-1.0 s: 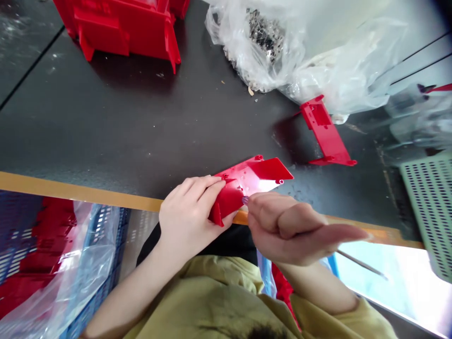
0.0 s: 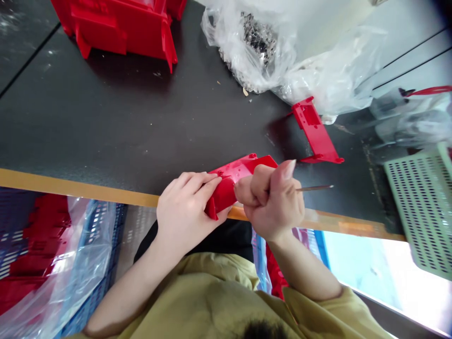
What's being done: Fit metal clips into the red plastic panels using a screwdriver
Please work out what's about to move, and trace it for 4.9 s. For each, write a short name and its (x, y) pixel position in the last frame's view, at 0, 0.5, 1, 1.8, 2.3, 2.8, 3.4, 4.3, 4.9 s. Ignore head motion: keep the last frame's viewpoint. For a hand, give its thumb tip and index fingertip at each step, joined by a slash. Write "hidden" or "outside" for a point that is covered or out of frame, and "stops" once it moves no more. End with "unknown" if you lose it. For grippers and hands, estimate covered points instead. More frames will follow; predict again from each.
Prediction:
red plastic panel: (237, 179) (243, 182) (236, 182) (236, 183) (232, 185) (236, 183) (231, 186) stops
screwdriver with purple handle: (281, 191) (350, 209) (293, 194) (308, 203) (287, 211) (260, 228) (279, 179) (278, 180) (261, 172)
right hand: (290, 155)/(269, 204) (436, 168)/(343, 214) (313, 168)/(272, 209) (370, 170)/(294, 205) (298, 192)/(265, 218) (257, 215)/(245, 227) (321, 129)/(275, 182) (306, 135)/(272, 187) (283, 137)/(257, 181)

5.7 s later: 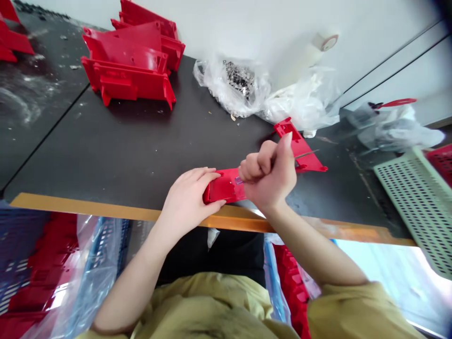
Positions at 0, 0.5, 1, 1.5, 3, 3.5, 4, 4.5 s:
red plastic panel: (232, 186) (230, 184) (241, 180) (234, 188) (233, 185) (232, 186) (236, 184) (239, 183)
screwdriver with purple handle: (274, 166) (265, 164) (234, 175) (266, 167) (271, 167) (270, 163) (251, 168) (227, 183)
right hand: (291, 129)/(270, 172) (279, 131)/(256, 174) (243, 142)/(238, 179) (279, 129)/(251, 169) (285, 132)/(260, 173) (287, 130)/(257, 172) (253, 142)/(242, 178) (215, 166)/(224, 188)

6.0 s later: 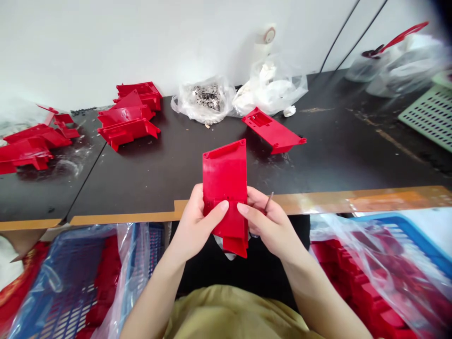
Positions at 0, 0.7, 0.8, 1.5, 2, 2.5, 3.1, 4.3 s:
red plastic panel: (226, 194) (224, 197) (224, 198) (222, 196) (215, 174) (211, 177) stops
screwdriver with purple handle: (263, 213) (263, 216) (264, 217) (259, 214) (242, 176) (231, 143) (210, 152) (209, 149)
left hand: (227, 201)/(222, 190) (227, 207)/(220, 196) (228, 211)/(219, 197) (225, 202)/(217, 195) (216, 214)/(209, 185) (227, 217)/(217, 187) (204, 206)/(216, 189) (205, 205)/(216, 189)
right hand: (236, 204)/(227, 192) (235, 207)/(226, 193) (239, 206)/(226, 195) (233, 203)/(223, 190) (218, 172)/(224, 175) (233, 106)/(222, 144) (198, 131)/(215, 162) (197, 128)/(220, 157)

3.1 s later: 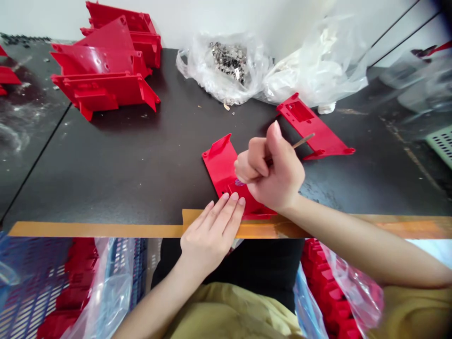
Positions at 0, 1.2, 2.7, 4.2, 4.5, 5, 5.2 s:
red plastic panel: (232, 179) (230, 182) (219, 185) stops
screwdriver with purple handle: (273, 160) (273, 154) (295, 149) (281, 146) (264, 165) (264, 170) (258, 179)
left hand: (224, 222)/(242, 201) (225, 220)/(242, 201) (222, 227)/(214, 205) (210, 219)/(216, 202) (208, 218)/(216, 208) stops
right hand: (268, 117)/(269, 175) (270, 112)/(278, 168) (292, 102)/(287, 163) (282, 76)/(276, 155) (262, 120)/(255, 174) (261, 132)/(255, 185) (249, 145)/(253, 192)

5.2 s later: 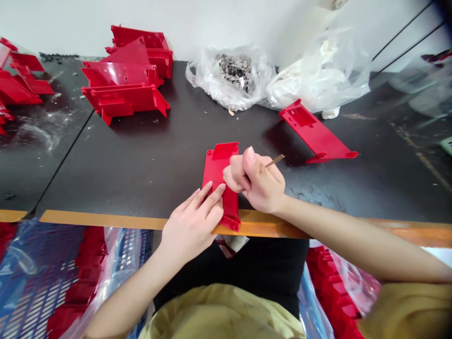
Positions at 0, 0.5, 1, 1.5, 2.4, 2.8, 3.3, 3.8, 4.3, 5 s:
red plastic panel: (222, 184) (221, 183) (221, 183) (221, 183) (222, 183) (223, 184) (225, 182) (248, 193) (272, 226) (266, 224)
screwdriver with purple handle: (255, 174) (263, 150) (251, 167) (249, 165) (266, 178) (253, 184) (252, 185) (317, 218) (373, 270) (365, 261)
left hand: (214, 214)/(221, 205) (212, 215)/(220, 206) (215, 215)/(221, 203) (212, 215)/(221, 202) (214, 224)/(224, 201) (212, 186)/(208, 175) (222, 183)/(222, 182) (258, 208)/(224, 171) (295, 262)/(266, 210) (283, 248)/(248, 204)
right hand: (246, 144)/(252, 188) (262, 101)/(263, 154) (235, 139)/(248, 183) (237, 136)/(246, 181) (232, 167)/(245, 176) (232, 188)/(236, 191) (234, 189)/(237, 183) (274, 209)/(255, 194) (307, 259)/(274, 202) (294, 265)/(260, 206)

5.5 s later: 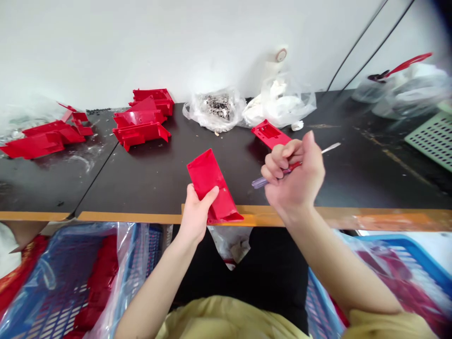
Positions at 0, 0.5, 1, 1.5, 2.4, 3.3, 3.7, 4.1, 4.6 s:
red plastic panel: (214, 187) (214, 186) (214, 187) (213, 188) (213, 188) (214, 190) (221, 196) (221, 200) (220, 203)
screwdriver with purple handle: (293, 166) (246, 168) (239, 169) (240, 166) (236, 169) (252, 191) (263, 199) (265, 206) (261, 210)
left hand: (217, 185)/(204, 185) (215, 183)/(202, 182) (215, 183)/(203, 185) (215, 184)/(203, 185) (215, 183)/(203, 185) (216, 189)/(204, 185) (226, 205)/(214, 190) (224, 208)/(210, 190) (226, 213)/(209, 189)
right hand: (302, 127)/(287, 159) (249, 135)/(245, 169) (235, 144)/(237, 176) (237, 139)/(240, 171) (228, 149)/(234, 178) (224, 193)/(226, 196) (229, 207)/(235, 203) (235, 206)/(235, 206) (232, 222)/(234, 209)

